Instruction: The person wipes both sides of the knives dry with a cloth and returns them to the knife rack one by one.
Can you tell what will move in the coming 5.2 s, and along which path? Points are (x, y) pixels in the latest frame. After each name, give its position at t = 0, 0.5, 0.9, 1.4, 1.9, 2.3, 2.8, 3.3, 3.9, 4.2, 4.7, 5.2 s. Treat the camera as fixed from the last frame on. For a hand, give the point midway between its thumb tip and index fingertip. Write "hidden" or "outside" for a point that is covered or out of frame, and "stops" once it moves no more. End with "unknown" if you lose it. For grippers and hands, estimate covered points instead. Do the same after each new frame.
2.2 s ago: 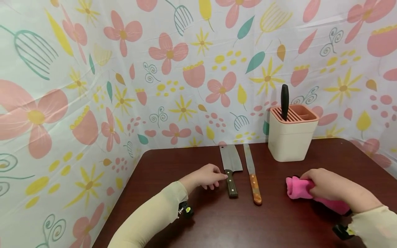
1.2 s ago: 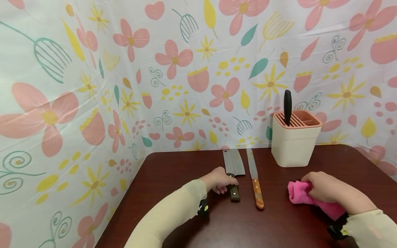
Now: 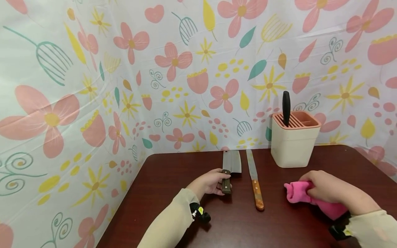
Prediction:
cleaver with dark wooden handle: (230, 169) (228, 166) (227, 153) (232, 151) (233, 154) (236, 156) (235, 155) (232, 155) (232, 159) (232, 160) (232, 163) (234, 155)
pink cloth: (308, 195) (304, 187) (278, 153) (252, 115) (233, 115) (231, 125) (230, 129) (234, 140) (237, 151) (237, 154) (242, 156) (260, 144)
left hand: (236, 174) (234, 170) (234, 162) (239, 160) (242, 163) stops
right hand: (310, 190) (302, 178) (278, 148) (254, 110) (239, 113) (235, 122) (237, 127) (239, 139) (243, 151) (243, 155) (248, 156) (265, 139)

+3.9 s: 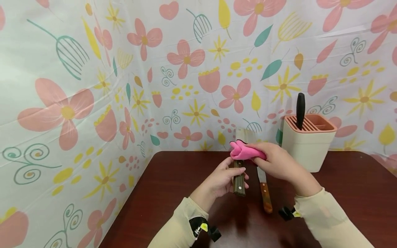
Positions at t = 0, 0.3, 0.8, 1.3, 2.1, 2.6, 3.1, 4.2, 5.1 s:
pink cloth: (247, 152) (248, 155) (253, 158) (273, 146) (260, 124) (251, 130) (246, 132) (243, 151) (249, 159)
right hand: (254, 153) (254, 156) (259, 158) (279, 141) (268, 119) (257, 126) (254, 131) (252, 151) (255, 159)

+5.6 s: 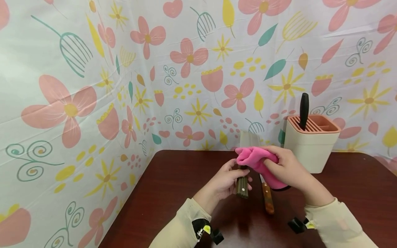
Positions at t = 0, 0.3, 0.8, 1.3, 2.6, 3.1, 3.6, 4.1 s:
cleaver with dark wooden handle: (245, 166) (247, 158) (249, 159) (249, 158) (245, 160) (243, 162) stops
pink cloth: (260, 162) (268, 148) (264, 122) (254, 126) (245, 147) (244, 152) (246, 154) (248, 155)
right hand: (266, 154) (274, 140) (271, 115) (261, 121) (252, 147) (251, 153) (254, 154) (257, 154)

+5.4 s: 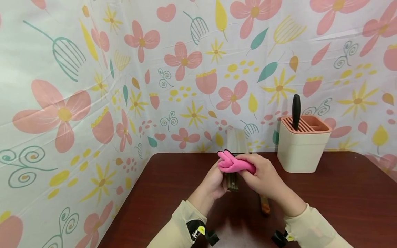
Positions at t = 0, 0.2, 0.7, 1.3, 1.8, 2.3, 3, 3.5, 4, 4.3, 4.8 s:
pink cloth: (235, 165) (235, 167) (233, 176) (234, 184) (234, 193) (251, 182) (241, 160) (239, 161) (235, 168) (234, 173) (234, 179)
right hand: (244, 164) (244, 167) (243, 174) (244, 181) (245, 188) (256, 173) (248, 158) (246, 162) (245, 167) (244, 171) (245, 175)

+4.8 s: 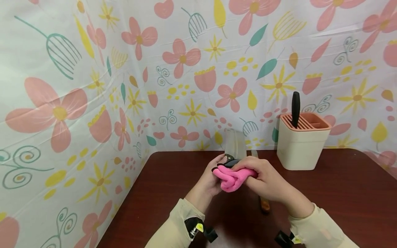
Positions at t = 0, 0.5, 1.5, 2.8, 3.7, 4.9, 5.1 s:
cleaver with dark wooden handle: (234, 152) (233, 152) (241, 144) (236, 149) (233, 150) (230, 151) (229, 150)
pink cloth: (233, 177) (234, 184) (244, 156) (236, 168) (233, 179) (235, 191) (236, 193)
right hand: (244, 173) (245, 178) (252, 153) (245, 166) (243, 177) (245, 186) (246, 187)

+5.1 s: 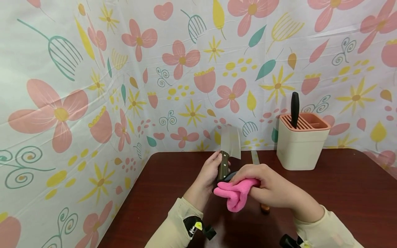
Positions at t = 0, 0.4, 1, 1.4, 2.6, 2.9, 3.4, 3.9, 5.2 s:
pink cloth: (236, 192) (236, 193) (237, 192) (238, 192) (240, 188) (243, 182) (258, 155) (251, 124) (226, 134)
left hand: (230, 152) (231, 154) (232, 159) (236, 161) (233, 163) (235, 162) (241, 165) (245, 166) (244, 165)
right hand: (246, 186) (246, 186) (247, 185) (249, 185) (249, 181) (251, 175) (259, 147) (251, 117) (233, 132)

